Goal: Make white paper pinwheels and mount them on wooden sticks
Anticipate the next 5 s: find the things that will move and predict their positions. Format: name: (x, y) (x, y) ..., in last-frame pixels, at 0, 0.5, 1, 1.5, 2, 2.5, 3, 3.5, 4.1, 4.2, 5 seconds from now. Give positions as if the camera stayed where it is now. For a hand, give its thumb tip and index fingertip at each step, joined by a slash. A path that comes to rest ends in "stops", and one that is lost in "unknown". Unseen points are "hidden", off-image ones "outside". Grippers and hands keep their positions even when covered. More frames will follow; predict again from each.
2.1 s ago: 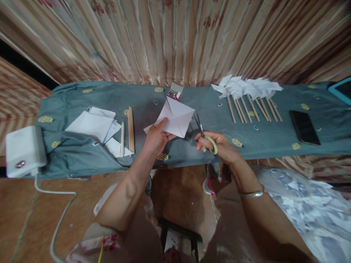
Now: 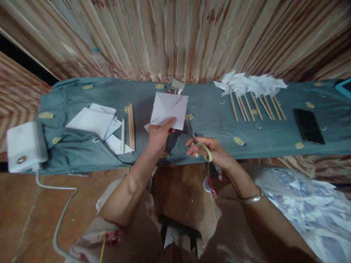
white paper square with diagonal cuts: (169, 110) (175, 113) (176, 114) (176, 114) (176, 113) (179, 116) (180, 117) (180, 117) (181, 117) stops
green-handled scissors: (196, 142) (194, 144) (194, 144) (194, 144) (193, 143) (194, 143) (194, 142) (194, 142) (194, 141) (194, 141) (214, 138)
left hand: (178, 118)/(173, 118) (182, 121)/(177, 119) (183, 122)/(177, 121) (182, 123)/(178, 121) (182, 122)/(178, 122) (184, 125)/(180, 123) (186, 126)/(181, 126) (186, 126)/(181, 125) (186, 126)/(182, 125) (186, 126)/(182, 125) (189, 127)/(184, 124)
right hand: (190, 147)/(188, 148) (188, 152)/(188, 154) (187, 153)/(188, 154) (187, 155)/(189, 154) (187, 155)/(188, 152) (187, 155)/(188, 152) (188, 153)/(188, 151) (187, 153)/(188, 151) (186, 152)/(189, 150) (186, 152)/(188, 151) (206, 144)/(210, 137)

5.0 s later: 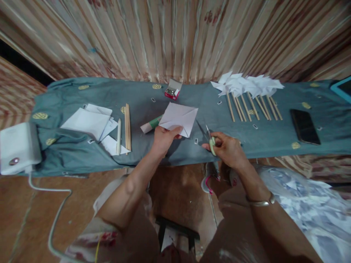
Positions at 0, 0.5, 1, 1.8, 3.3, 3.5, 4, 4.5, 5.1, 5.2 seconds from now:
white paper square with diagonal cuts: (179, 119) (191, 130) (190, 132) (189, 131) (186, 132) stops
green-handled scissors: (210, 139) (215, 133) (214, 126) (218, 131) stops
green and white glue stick: (153, 123) (153, 123) (153, 123) (153, 123) (155, 125) (155, 124) (182, 130) (200, 123) (212, 118) (211, 119)
left hand: (185, 127)/(180, 125) (193, 137)/(188, 137) (177, 132)/(180, 127) (180, 138)/(184, 132) (154, 129)/(151, 119) (153, 127)/(152, 122) (178, 129)/(180, 138) (166, 131)/(168, 122) (185, 145)/(189, 134) (190, 151)/(192, 137)
right hand: (202, 144)/(207, 138) (212, 139)/(218, 128) (214, 136)/(216, 126) (194, 127)/(200, 116) (202, 125)/(204, 115) (197, 125)/(197, 116) (182, 126)/(181, 129) (204, 115)/(199, 120) (200, 117)/(202, 120) (195, 120)/(200, 119)

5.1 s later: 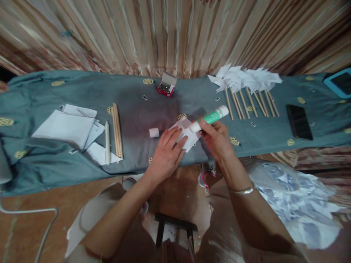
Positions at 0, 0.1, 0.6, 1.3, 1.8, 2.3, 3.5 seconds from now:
green and white glue stick: (210, 118) (208, 119) (200, 122) (196, 120) (194, 120) (193, 123) (199, 125)
left hand: (183, 150)/(186, 137) (188, 155)/(190, 140) (190, 158)/(190, 141) stops
right hand: (200, 121)/(201, 123) (194, 124)/(198, 121) (186, 131)/(191, 125) (183, 130)/(189, 125) (181, 131)/(187, 127) (181, 133)/(187, 130) (186, 134)/(191, 129)

